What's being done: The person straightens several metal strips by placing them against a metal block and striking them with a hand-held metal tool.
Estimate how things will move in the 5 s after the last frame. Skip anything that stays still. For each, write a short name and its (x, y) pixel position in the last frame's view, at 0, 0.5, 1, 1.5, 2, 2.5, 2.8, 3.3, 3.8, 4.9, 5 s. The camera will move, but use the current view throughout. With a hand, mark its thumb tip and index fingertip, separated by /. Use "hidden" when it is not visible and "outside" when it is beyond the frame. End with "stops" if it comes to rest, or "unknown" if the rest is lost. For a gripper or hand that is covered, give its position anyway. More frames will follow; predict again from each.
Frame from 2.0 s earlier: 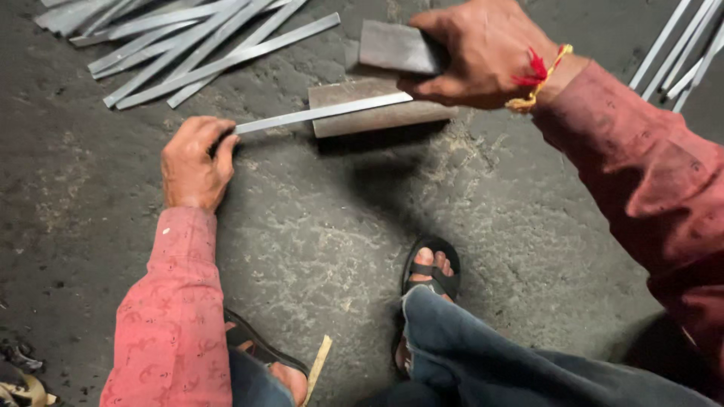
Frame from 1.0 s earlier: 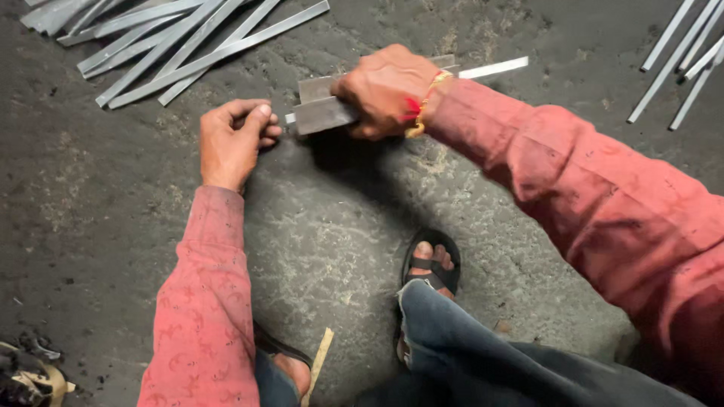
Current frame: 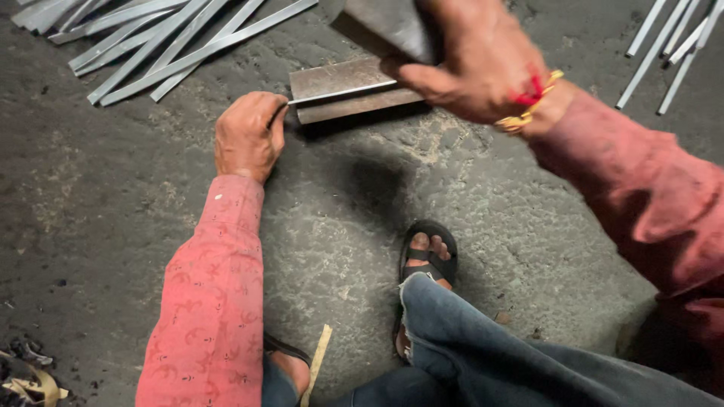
dark rectangular metal striking block: (398, 28) (393, 49) (461, 11) (424, 41) (417, 34) (513, 43) (546, 43) (553, 50) (558, 54) (548, 42) (547, 44)
flat silver metal strip: (390, 84) (389, 86) (372, 85) (359, 85) (330, 88) (366, 65) (372, 63) (403, 62) (320, 150) (350, 145) (354, 124)
left hand: (284, 109)/(282, 104) (283, 113)/(283, 105) (259, 114)/(258, 109) (246, 114)/(243, 109) (212, 122)/(209, 118) (260, 113)/(260, 106) (264, 116)/(266, 110) (298, 114)/(304, 112) (426, 154)/(418, 150) (272, 159)/(271, 153) (263, 151)/(268, 142)
right hand: (398, 74)/(410, 14) (395, 86)/(409, 47) (441, 43)/outside (427, 72)/(432, 28) (422, 66)/(430, 21) (494, 65)/(509, 30) (528, 58)/(549, 28) (536, 65)/(556, 35) (536, 62)/(559, 39) (533, 58)/(554, 38) (530, 56)/(551, 31)

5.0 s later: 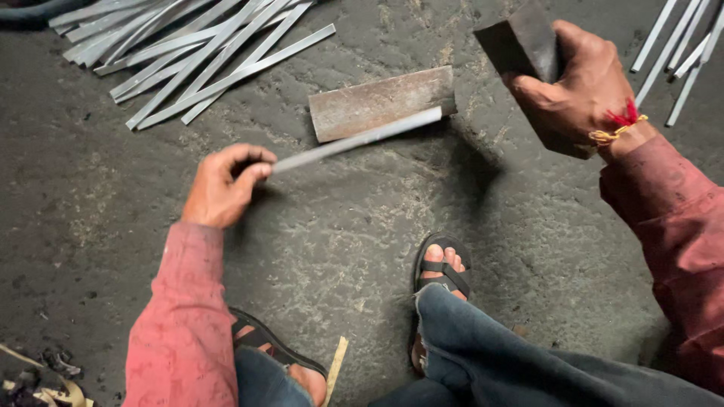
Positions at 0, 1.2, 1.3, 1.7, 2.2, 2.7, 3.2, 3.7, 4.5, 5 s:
dark rectangular metal striking block: (529, 66) (455, 57) (478, 48) (446, 49) (393, 67) (414, 55) (364, 70) (337, 70) (398, 90) (497, 194)
flat silver metal strip: (348, 142) (340, 120) (344, 111) (350, 106) (350, 102) (352, 103) (342, 108) (340, 104) (346, 108) (364, 122)
left hand: (264, 168)/(269, 160) (254, 140)/(248, 134) (255, 135)/(250, 129) (258, 130)/(254, 125) (256, 133)/(253, 128) (259, 135)/(255, 124) (262, 133)/(253, 120) (259, 135)/(256, 124) (252, 136)/(252, 125) (295, 157)/(291, 152)
right hand: (514, 77)/(533, 54) (452, 86)/(454, 43) (475, 82)/(491, 45) (442, 86)/(438, 25) (404, 100)/(392, 51) (416, 91)/(439, 56) (373, 106)/(389, 66) (353, 108)/(350, 72) (403, 115)/(401, 83) (490, 214)/(499, 185)

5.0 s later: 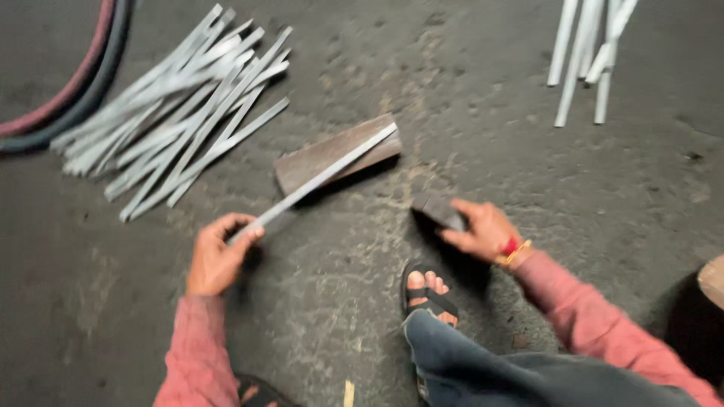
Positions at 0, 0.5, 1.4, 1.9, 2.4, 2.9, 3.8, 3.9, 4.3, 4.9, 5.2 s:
dark rectangular metal striking block: (443, 215) (444, 238) (448, 239) (451, 220) (381, 174) (322, 179) (327, 153) (325, 175) (337, 147) (318, 171) (307, 143)
flat silver metal strip: (313, 183) (558, 6) stops
flat silver metal strip: (212, 157) (212, 157) (237, 190) (314, 178) (313, 170) (296, 184) (296, 190) (294, 189) (291, 187) (288, 185) (309, 174)
left hand: (257, 228)/(254, 225) (471, 112)/(449, 92) (223, 209)/(216, 199) (262, 211)/(251, 203) (256, 211)/(252, 210) (245, 212)/(239, 214) (222, 225)/(221, 232) (222, 223)/(222, 231) (218, 223)/(219, 230) (233, 215)/(233, 221) (253, 203)/(250, 209)
right hand: (442, 234)/(443, 207) (447, 260)/(452, 232) (449, 257)/(456, 233) (450, 236)/(462, 209) (399, 195)/(407, 164) (335, 190)/(330, 163) (343, 173)/(338, 141) (342, 186)/(334, 161) (352, 163)/(348, 138) (334, 184)/(321, 161) (327, 167)/(316, 132)

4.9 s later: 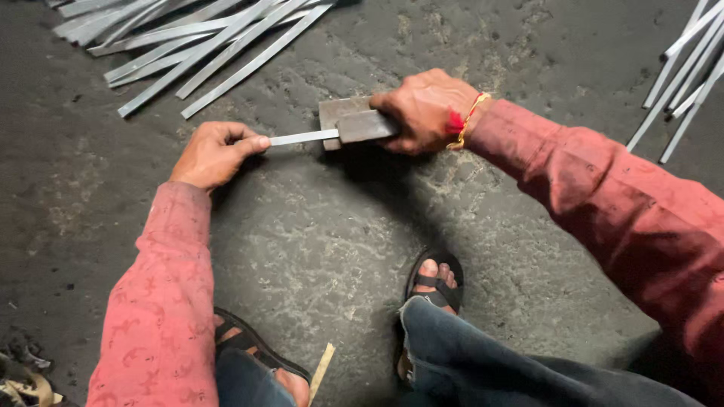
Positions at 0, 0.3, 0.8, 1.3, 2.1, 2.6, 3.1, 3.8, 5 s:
dark rectangular metal striking block: (376, 125) (383, 91) (378, 121) (370, 118) (401, 109) (487, 185) (483, 141) (482, 94) (374, 113)
flat silver metal strip: (342, 133) (370, 128) (389, 118) (423, 112) (423, 112) (433, 124) (410, 131) (395, 116) (404, 105)
left hand: (262, 145)/(258, 151) (288, 139)/(281, 143) (284, 132)/(282, 141) (289, 121)/(292, 139) (296, 139)/(291, 119) (315, 146)/(313, 135) (276, 146)/(273, 136) (280, 145)/(283, 136) (272, 139)/(283, 124)
right hand: (390, 147)/(381, 115) (397, 128)/(396, 80) (386, 144)/(402, 107) (379, 144)/(390, 111) (409, 145)/(404, 100) (495, 212)/(508, 184) (487, 166)/(507, 141) (484, 126)/(499, 93) (396, 128)/(395, 96)

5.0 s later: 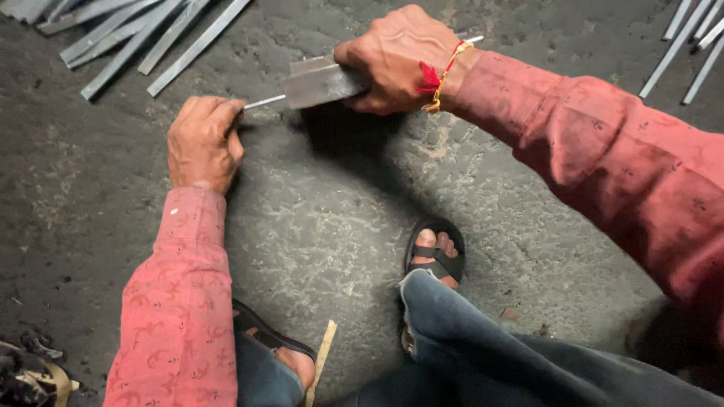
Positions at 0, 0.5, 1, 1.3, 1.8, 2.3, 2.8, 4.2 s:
dark rectangular metal striking block: (334, 85) (355, 66) (374, 21) (394, 56) (569, 70) (563, 61) (441, 15) (348, 61)
flat silver metal strip: (356, 74) (347, 82) (296, 97) (309, 89) (364, 67) (387, 75) (348, 97) (335, 89)
left hand: (232, 122)/(241, 105) (233, 121)/(241, 109) (164, 144)/(177, 130) (213, 142)/(215, 134) (317, 60)/(345, 28) (269, 104)/(278, 90) (239, 139)/(243, 128) (250, 126)/(246, 111)
right hand: (358, 99)/(355, 64) (372, 93)/(375, 51) (384, 79)/(388, 36) (416, 91)/(417, 47) (553, 100)/(581, 74) (547, 93)/(578, 72) (443, 72)/outside (370, 84)/(371, 39)

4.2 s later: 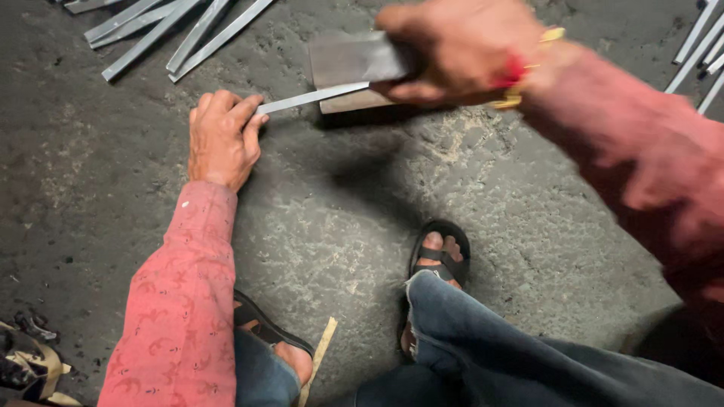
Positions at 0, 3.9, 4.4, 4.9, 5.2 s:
dark rectangular metal striking block: (371, 61) hidden (370, 59) (366, 54) (367, 76)
flat silver metal strip: (356, 87) (339, 94) stops
left hand: (265, 118)/(262, 103) (228, 126)/(226, 124) stops

